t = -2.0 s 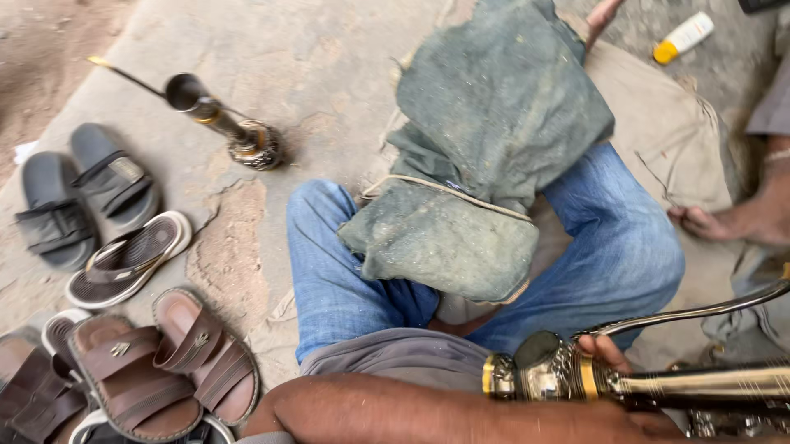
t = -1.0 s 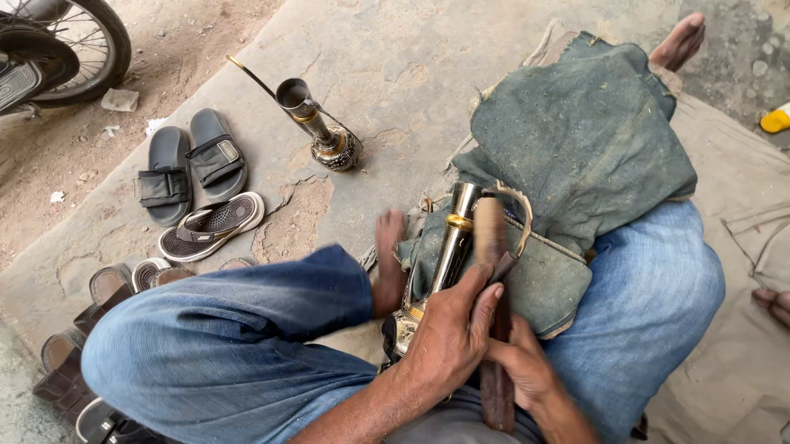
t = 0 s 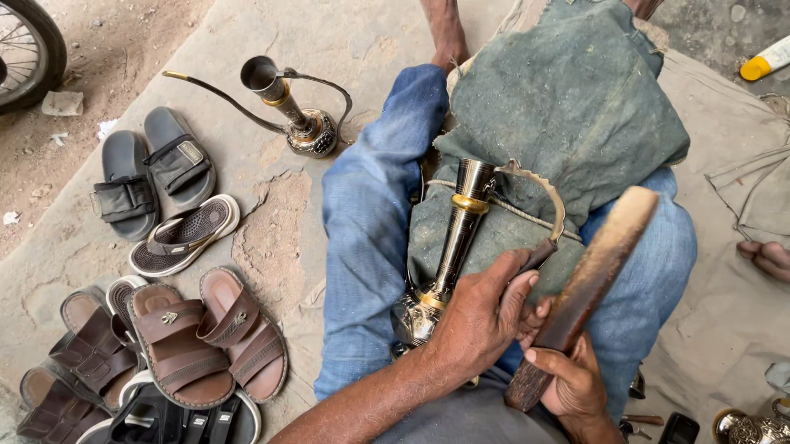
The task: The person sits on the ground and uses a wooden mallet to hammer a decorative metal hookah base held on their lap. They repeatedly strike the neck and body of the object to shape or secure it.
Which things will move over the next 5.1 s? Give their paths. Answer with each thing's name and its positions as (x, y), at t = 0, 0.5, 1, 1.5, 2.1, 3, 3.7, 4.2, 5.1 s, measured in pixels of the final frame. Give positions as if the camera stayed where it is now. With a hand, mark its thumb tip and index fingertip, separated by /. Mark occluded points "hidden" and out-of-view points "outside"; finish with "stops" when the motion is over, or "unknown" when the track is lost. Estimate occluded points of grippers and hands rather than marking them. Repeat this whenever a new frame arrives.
wooden mallet stick: (583, 298) (602, 300) (671, 281) (654, 313) (635, 282) (601, 312) (669, 315) (647, 286) (682, 183)
small metal punch: (536, 258) (461, 238) (488, 207) (501, 202) (523, 213) (525, 224) (518, 221) (512, 214) (496, 186)
left hand: (536, 279)/(536, 255) (462, 248)/(462, 221) (481, 229)/(498, 196) (478, 222)/(506, 189) (484, 215)/(519, 196) (490, 214)/(532, 203) (487, 222)/(526, 203) (487, 223)/(525, 198) (484, 211)/(496, 171)
right hand: (535, 354)/(541, 306) (541, 353)/(552, 311) (626, 340)/(640, 290) (600, 350)/(616, 322) (605, 356)/(618, 320) (585, 366)/(602, 340) (616, 380)/(626, 348) (608, 389)/(624, 341) (718, 272)/(728, 259)

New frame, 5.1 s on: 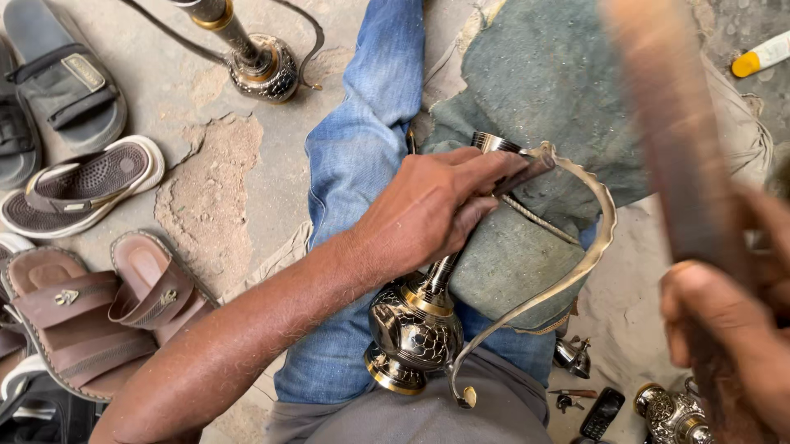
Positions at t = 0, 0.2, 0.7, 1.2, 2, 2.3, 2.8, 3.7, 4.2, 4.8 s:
wooden mallet stick: (689, 185) (744, 196) (629, 167) (693, 167) (662, 292) (585, 296) (563, 299) (618, 238) (579, 244) (754, 198)
small metal punch: (521, 175) (507, 171) (503, 171) (505, 169) (526, 208) (521, 212) (522, 218) (506, 197) (474, 201) (420, 182)
left hand: (499, 202)/(526, 157) (486, 204)/(503, 152) (484, 207)/(497, 160) (486, 205)/(506, 151) (496, 224)/(538, 190) (489, 228)/(535, 194) (485, 229)/(538, 199) (483, 223)/(511, 180) (469, 226)/(473, 179) (432, 213)/(424, 168)
right hand: (708, 283)/(712, 267) (721, 256)/(704, 293) (630, 262)/(643, 167) (679, 327)/(695, 254) (596, 353)/(615, 321) (551, 364)/(571, 333) (550, 361)/(562, 327) (621, 329)/(680, 228) (599, 308)/(636, 204) (630, 298)/(681, 233)

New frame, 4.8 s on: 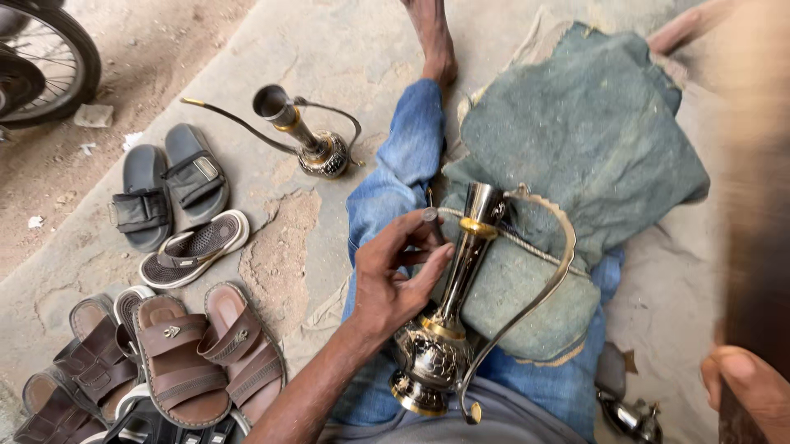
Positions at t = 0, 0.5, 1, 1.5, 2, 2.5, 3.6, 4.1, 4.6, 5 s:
wooden mallet stick: (755, 222) (722, 276) (699, 313) (649, 359) (652, 328) (605, 350) (619, 391) (662, 357) (609, 324) (736, 292)
small metal punch: (433, 227) (407, 236) (477, 243) (518, 254) (518, 253) (520, 266) (519, 286) (518, 264) (513, 261) (507, 251)
left hand: (446, 253)/(436, 216) (411, 257)/(414, 228) (471, 261)/(488, 232) (496, 271)/(525, 241) (496, 270)/(523, 236) (495, 254)/(531, 243) (504, 270)/(539, 278) (496, 275)/(526, 252) (498, 276)/(531, 244) (493, 270)/(509, 236)

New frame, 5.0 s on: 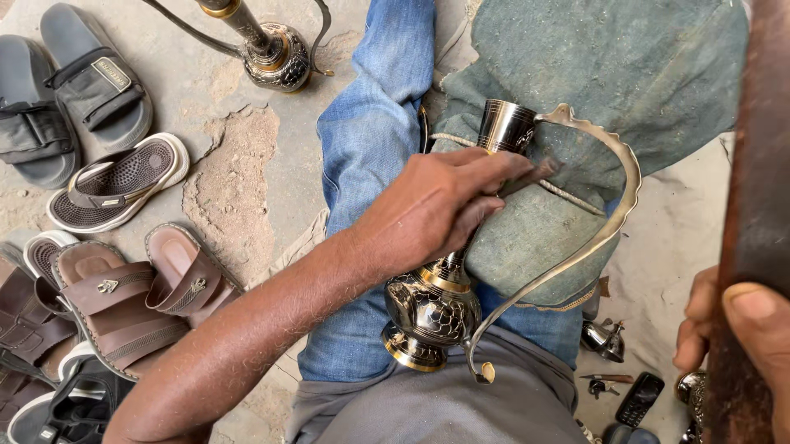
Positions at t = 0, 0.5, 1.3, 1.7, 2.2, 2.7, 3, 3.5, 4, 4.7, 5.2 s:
wooden mallet stick: (755, 222) (612, 200) (606, 204) (688, 251) (597, 257) (607, 279) (601, 298) (553, 309) (643, 351) (590, 271) (603, 219)
small metal punch: (528, 179) (505, 180) (471, 179) (527, 186) (524, 191) (528, 202) (527, 219) (525, 235) (520, 209) (508, 204) (503, 194)
left hand: (507, 202)/(534, 159) (495, 204)/(512, 158) (482, 207)/(482, 161) (499, 208)/(532, 166) (495, 201)/(526, 168) (496, 198)/(538, 183) (501, 196)/(540, 198) (502, 221)/(548, 225) (493, 229)/(529, 193) (495, 221)/(525, 182) (493, 217)/(514, 171)
right hand: (723, 276)/(699, 298) (624, 273)/(642, 182) (654, 295)/(678, 230) (615, 313)/(643, 285) (576, 312)/(590, 281) (566, 327)/(578, 303) (543, 353)/(553, 331) (538, 360)/(554, 341) (581, 356)/(603, 345) (599, 359)/(651, 279) (620, 295)/(653, 197)

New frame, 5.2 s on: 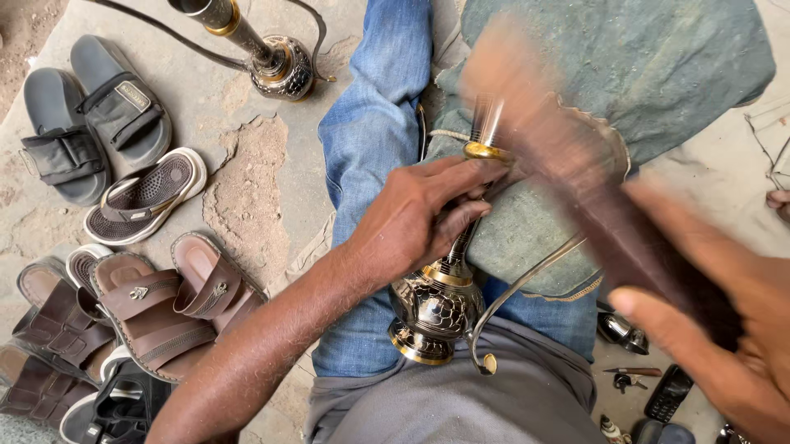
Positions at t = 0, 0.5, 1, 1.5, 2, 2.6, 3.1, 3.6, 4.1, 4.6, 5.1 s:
wooden mallet stick: (605, 203) (561, 196) (742, 383) (618, 251) (585, 279) (630, 305) (600, 322) (575, 320) (658, 341) (664, 258) (595, 268)
small metal punch: (500, 184) (463, 184) (504, 185) (516, 188) (517, 204) (524, 232) (523, 246) (522, 252) (509, 193) (517, 202) (511, 213)
left hand: (492, 207)/(509, 160) (467, 209)/(456, 163) (488, 216)/(503, 171) (485, 213)/(520, 171) (491, 191)/(523, 184) (506, 207)/(537, 221) (513, 223)/(534, 234) (506, 230)/(531, 246) (481, 202)/(511, 182) (489, 224)/(521, 187) (493, 224)/(533, 192)
right hand: (626, 280)/(656, 177) (592, 267)/(589, 154) (687, 301)/(704, 259) (593, 315)/(608, 281) (571, 335)/(578, 304) (559, 347)/(577, 325) (557, 352)/(578, 345) (560, 351)/(584, 338) (609, 337)/(622, 339) (626, 376)/(649, 318) (613, 358)/(675, 280)

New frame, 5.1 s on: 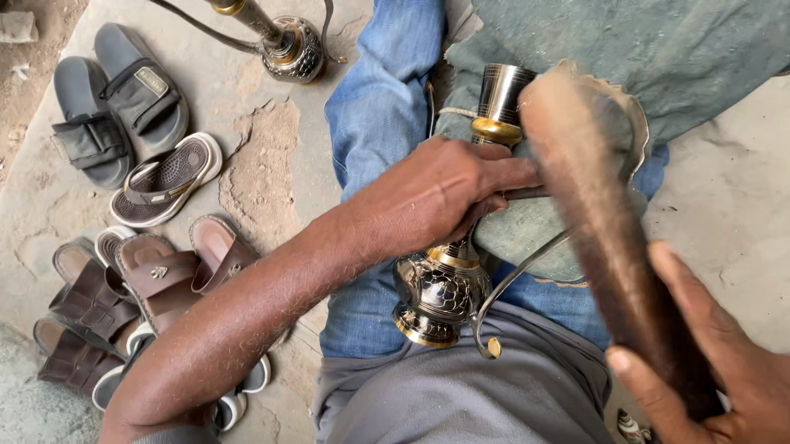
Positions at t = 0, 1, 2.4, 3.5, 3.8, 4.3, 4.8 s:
wooden mallet stick: (617, 253) (639, 181) (723, 332) (646, 249) (686, 288) (655, 283) (684, 327)
small metal punch: (525, 192) (522, 168) (520, 173) (523, 181) (527, 192) (534, 209) (501, 155)
left hand: (505, 204)/(549, 169) (497, 194)/(521, 151) (497, 197)/(523, 154) (482, 198)/(524, 161) (492, 185)/(533, 175) (511, 184)/(552, 194) (457, 162)/(501, 156)
right hand: (634, 349)/(708, 266) (645, 289)/(696, 179) (661, 312)/(694, 284) (611, 291)/(626, 268) (616, 308)/(634, 286) (579, 339)/(590, 320) (610, 338)/(621, 331)

